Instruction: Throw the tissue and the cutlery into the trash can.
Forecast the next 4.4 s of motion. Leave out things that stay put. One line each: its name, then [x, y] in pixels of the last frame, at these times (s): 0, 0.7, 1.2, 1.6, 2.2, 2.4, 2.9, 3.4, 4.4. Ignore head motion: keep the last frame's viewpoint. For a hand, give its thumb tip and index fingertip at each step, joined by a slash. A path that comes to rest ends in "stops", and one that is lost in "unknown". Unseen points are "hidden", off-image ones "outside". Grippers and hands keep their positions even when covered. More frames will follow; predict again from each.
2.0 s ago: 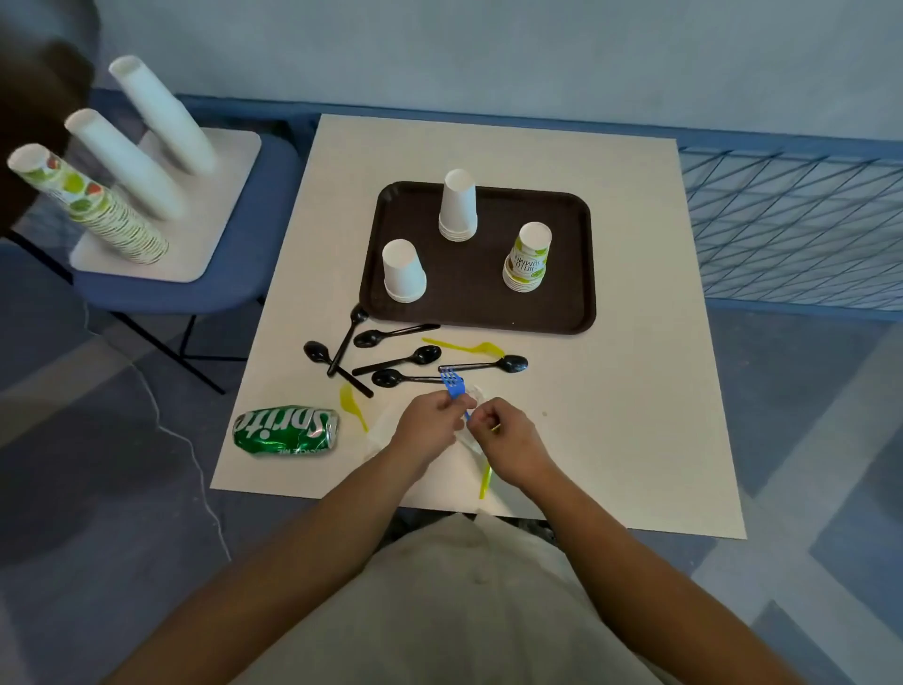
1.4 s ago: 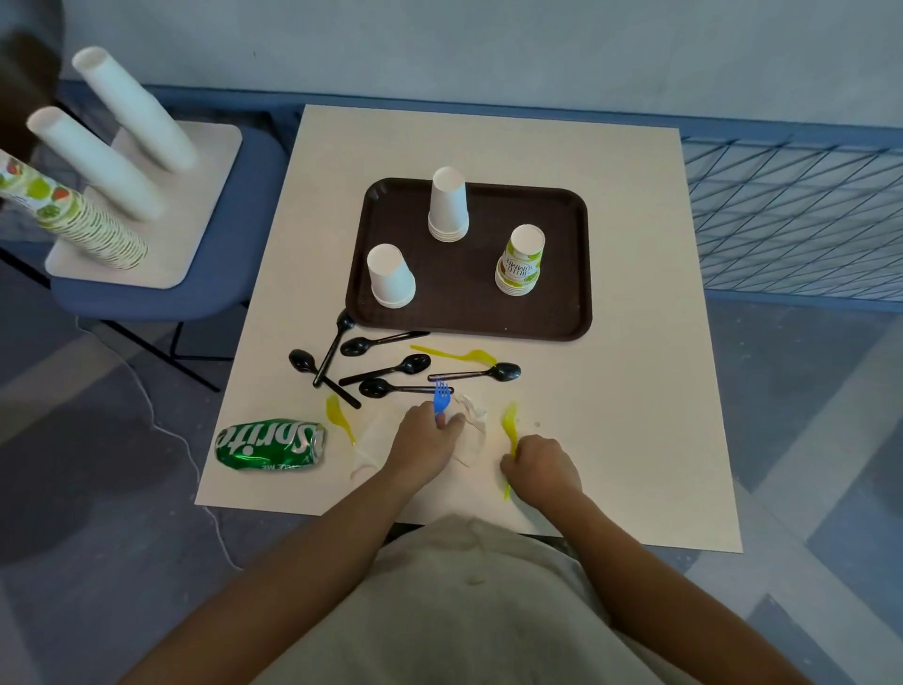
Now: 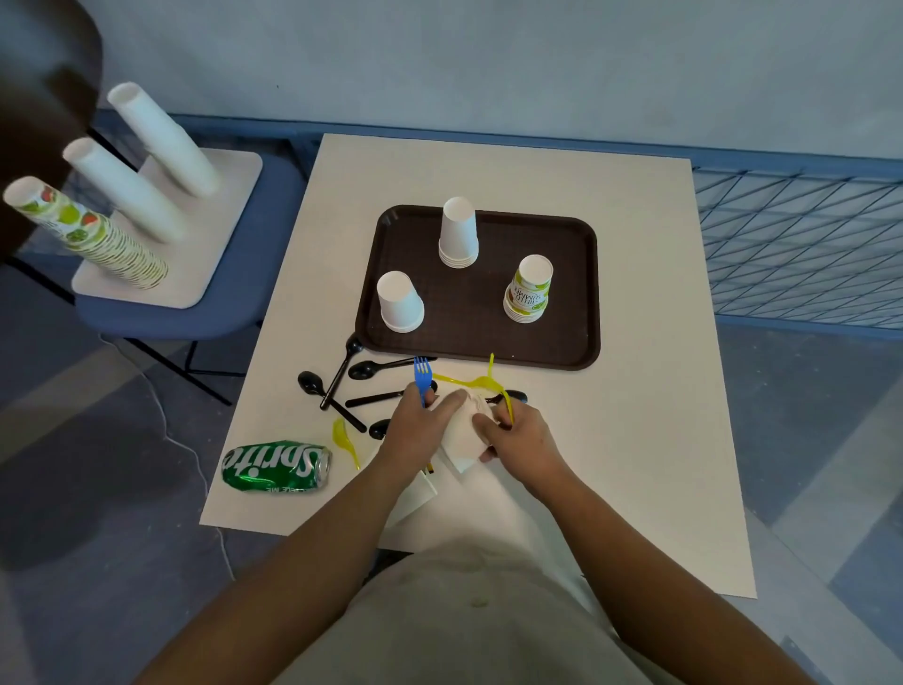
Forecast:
blue plastic fork: [425, 391] [408, 423] [405, 432] [401, 445] [377, 452] [379, 455] [390, 452] [380, 456] [366, 456]
yellow plastic fork: [504, 395] [469, 401] [424, 406] [406, 413] [387, 417] [392, 416] [403, 417] [393, 420] [375, 418]
yellow plastic fork: [468, 383] [468, 383] [468, 383] [468, 383] [468, 383] [468, 383] [468, 383] [458, 382] [495, 388]
crumpled white tissue: [464, 434] [428, 415] [415, 419] [400, 407] [388, 407] [392, 407] [401, 406] [391, 409] [376, 410]
black plastic spoon: [494, 398] [494, 398] [494, 398] [494, 398] [494, 398] [484, 410] [506, 417] [466, 375] [487, 398]
left hand: [461, 389]/[440, 403] [419, 405]/[429, 399] [419, 405]/[436, 407] [404, 392]/[417, 397] [391, 394]/[392, 395] [396, 393]/[393, 396] [407, 391]/[405, 396] [394, 394]/[392, 396] [379, 395]/[379, 396]
right hand: [478, 419]/[494, 432] [480, 404]/[467, 431] [431, 420]/[428, 383] [418, 416]/[416, 405] [474, 411]/[467, 390] [481, 408]/[483, 408] [488, 417]/[498, 422] [469, 388]/[471, 372] [491, 420]/[490, 412]

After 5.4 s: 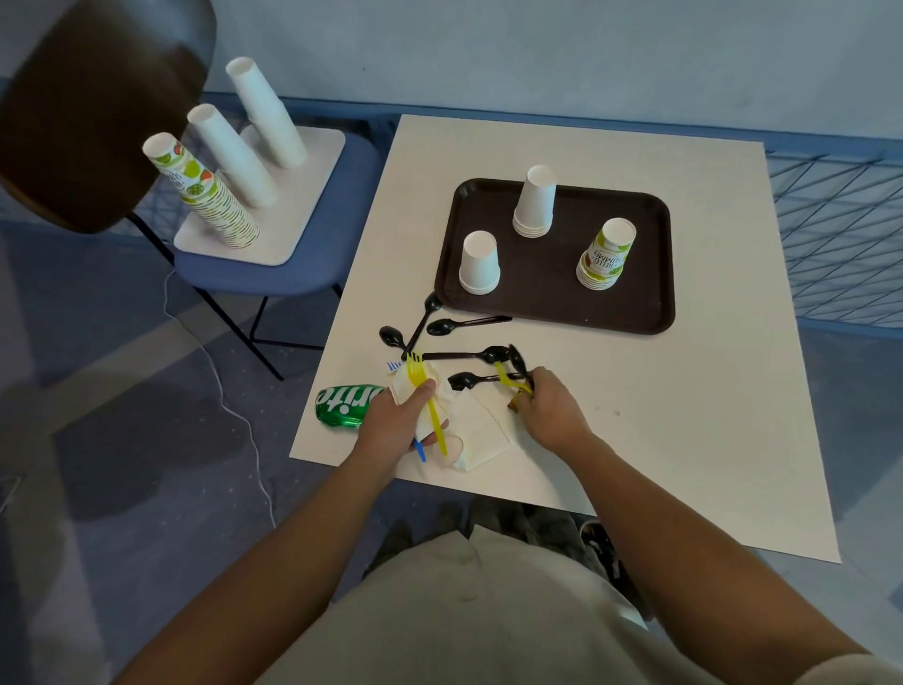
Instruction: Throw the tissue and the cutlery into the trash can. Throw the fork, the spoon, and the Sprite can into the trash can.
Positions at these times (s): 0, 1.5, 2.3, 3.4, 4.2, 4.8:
blue plastic fork: [413, 435] [479, 487] outside [619, 579] hidden hidden
yellow plastic fork: [430, 404] [498, 453] outside [638, 584] hidden hidden
yellow plastic fork: [514, 386] [614, 432] [891, 682] hidden hidden hidden
crumpled white tissue: [420, 397] [488, 445] [770, 684] [628, 566] hidden hidden
folded white tissue: [474, 434] [571, 462] outside hidden hidden hidden
black plastic spoon: [526, 374] [631, 440] outside hidden hidden hidden
left hand: [432, 379]/[428, 381] [502, 430]/[502, 429] [795, 681]/[759, 660] [645, 575]/[618, 582] [702, 598]/[669, 579] [653, 604]/[640, 586]
right hand: [523, 392]/[529, 392] [603, 446]/[605, 435] outside/[869, 676] [634, 595]/[653, 567] [709, 626]/[704, 597] [691, 609]/[673, 577]

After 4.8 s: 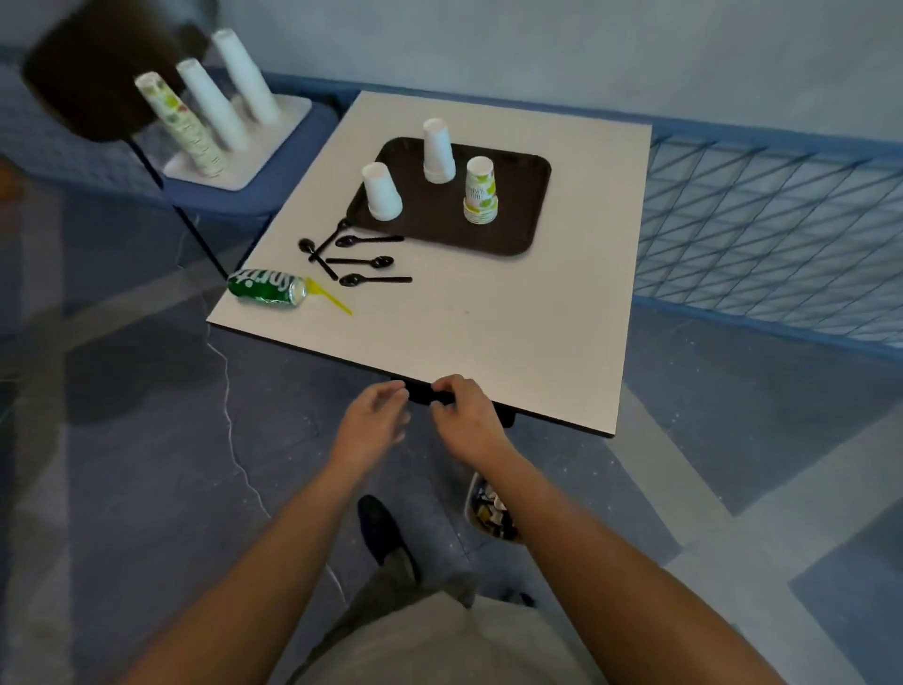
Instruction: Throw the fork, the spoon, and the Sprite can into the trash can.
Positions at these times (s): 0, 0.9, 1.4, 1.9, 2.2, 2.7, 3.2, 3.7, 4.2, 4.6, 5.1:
yellow plastic fork: [327, 295] [327, 295] [333, 292] [302, 227] [281, 218] [272, 221] [282, 217] [289, 213] [287, 213] [303, 204] [329, 225]
black plastic spoon: [330, 239] [330, 239] [330, 239] [330, 239] [330, 239] [334, 236] [311, 227] [293, 229] [289, 230] [310, 211] [356, 258]
black plastic spoon: [317, 258] [317, 258] [317, 258] [317, 258] [317, 258] [317, 258] [317, 258] [317, 258] [321, 257] [365, 255] [381, 291]
left hand: [401, 390]/[404, 386] [251, 252]/[258, 251] [269, 224]/[278, 228] [297, 213]/[303, 228] [284, 208]/[288, 216] [270, 209]/[280, 212] [288, 198]/[286, 218] [286, 209]/[290, 219] [283, 207]/[286, 219] [299, 196]/[299, 217] [345, 259]/[345, 254]
right hand: [436, 404]/[435, 389] [320, 295]/[333, 283] [345, 287]/[347, 289] [309, 239]/[309, 238] [289, 214]/[296, 225] [320, 236]/[326, 241] [295, 230]/[297, 237] [292, 220]/[298, 230] [313, 247]/[322, 248] [354, 254]/[357, 249] [375, 279]/[379, 278]

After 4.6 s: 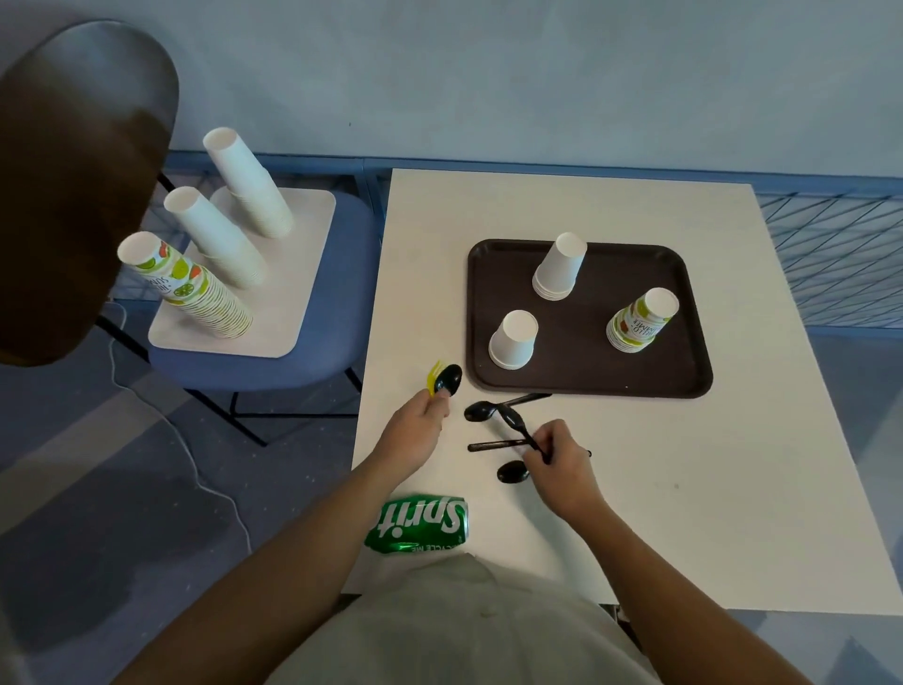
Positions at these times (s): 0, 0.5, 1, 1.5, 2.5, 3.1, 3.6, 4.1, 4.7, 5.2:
yellow plastic fork: [432, 388] [467, 403] [498, 416] [447, 423] [449, 442] [399, 454] [308, 500] [361, 505] [569, 628] outside
black plastic spoon: [440, 394] [497, 432] [492, 426] [434, 432] [426, 440] [379, 452] [302, 487] [362, 482] [536, 578] [649, 676]
black plastic spoon: [532, 441] [551, 473] [593, 432] [503, 404] [537, 418] [473, 432] [424, 491] [482, 474] [643, 613] outside
black plastic spoon: [506, 404] [506, 404] [506, 404] [510, 408] [536, 418] [472, 434] [421, 497] [479, 479] [645, 622] outside
black plastic spoon: [508, 443] [523, 445] [514, 437] [450, 433] [442, 445] [388, 460] [299, 500] [357, 497] [550, 606] outside
black plastic spoon: [532, 468] [546, 479] [594, 434] [503, 408] [537, 421] [472, 437] [421, 498] [479, 482] [643, 623] outside
green Sprite can: [418, 524] [418, 524] [418, 524] [418, 524] [418, 524] [418, 524] [418, 528] [446, 489] [604, 608] outside
left hand: [443, 392]/[446, 418] [509, 453]/[499, 439] [504, 449]/[494, 440] [462, 441]/[448, 445] [460, 451]/[444, 483] [409, 454]/[407, 481] [323, 502]/[321, 515] [398, 506]/[387, 516] [624, 628]/[607, 605] outside
right hand: [534, 455]/[541, 450] [562, 475]/[556, 465] [613, 438]/[604, 440] [526, 414]/[516, 399] [571, 437]/[558, 432] [481, 447]/[490, 454] [435, 532]/[440, 493] [435, 514]/[455, 512] [638, 663]/[652, 678] outside

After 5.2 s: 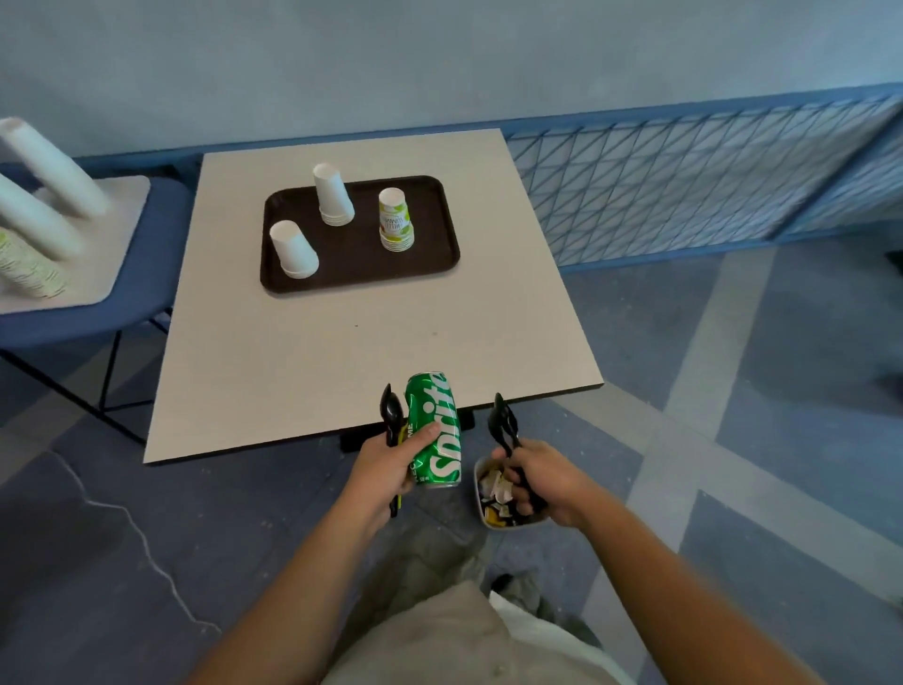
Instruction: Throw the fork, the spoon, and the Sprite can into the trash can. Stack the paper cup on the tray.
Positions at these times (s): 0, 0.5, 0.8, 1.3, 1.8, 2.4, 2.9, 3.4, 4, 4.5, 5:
black plastic spoon: [392, 441] [473, 461] [515, 478] [523, 482] hidden hidden hidden hidden hidden hidden hidden
black plastic spoon: [512, 446] [586, 494] [584, 500] hidden hidden hidden hidden hidden hidden hidden hidden
black plastic spoon: [509, 448] [583, 495] [583, 501] hidden hidden hidden hidden hidden hidden hidden hidden
black plastic spoon: [395, 443] [474, 464] [516, 479] [524, 483] hidden hidden hidden hidden hidden hidden hidden
black plastic spoon: [508, 449] [583, 496] [583, 503] hidden hidden hidden hidden hidden hidden hidden hidden
green Sprite can: [433, 429] [487, 461] [510, 485] [523, 498] [514, 490] stops
left hand: [438, 429]/[436, 434] [514, 462]/[507, 468] [551, 479]/[540, 488] [544, 476]/[539, 495] [513, 462]/[499, 468] [541, 451]/[525, 439] [465, 427]/[451, 406] [228, 364]/[230, 334] [115, 244]/[111, 224] outside outside
right hand: [511, 455]/[496, 458] [590, 517]/[578, 524] [591, 517]/[589, 527] [549, 485]/[547, 480] [538, 469]/[534, 476] [599, 444]/[581, 446] [559, 393]/[528, 395] [323, 335]/[296, 344] [221, 220]/[203, 224] [75, 176]/[64, 181] outside

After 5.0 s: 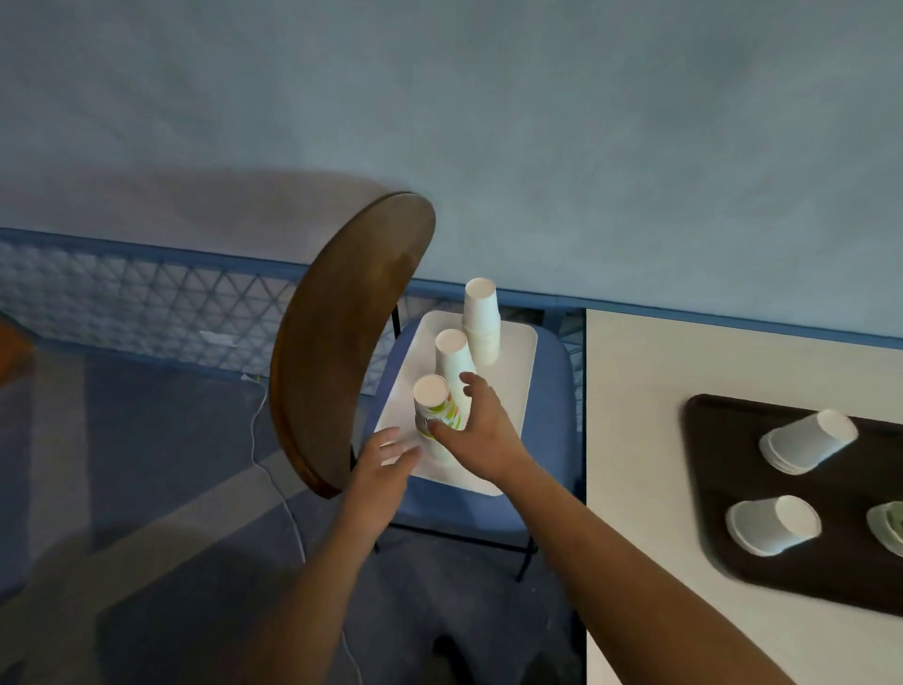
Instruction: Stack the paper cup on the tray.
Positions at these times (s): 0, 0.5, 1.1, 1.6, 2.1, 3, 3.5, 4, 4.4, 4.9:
tall stack of patterned paper cups: [439, 421] [451, 422] [492, 439] [569, 446] [816, 576] outside outside outside outside [886, 505]
left hand: [416, 449]/[405, 433] [448, 463]/[408, 425] [493, 474]/[459, 423] [585, 502]/[545, 439] outside/[850, 622] outside outside outside outside outside
right hand: [428, 421]/[461, 379] [425, 411]/[455, 386] [503, 422]/[528, 414] [600, 429]/[618, 421] outside outside outside outside outside outside

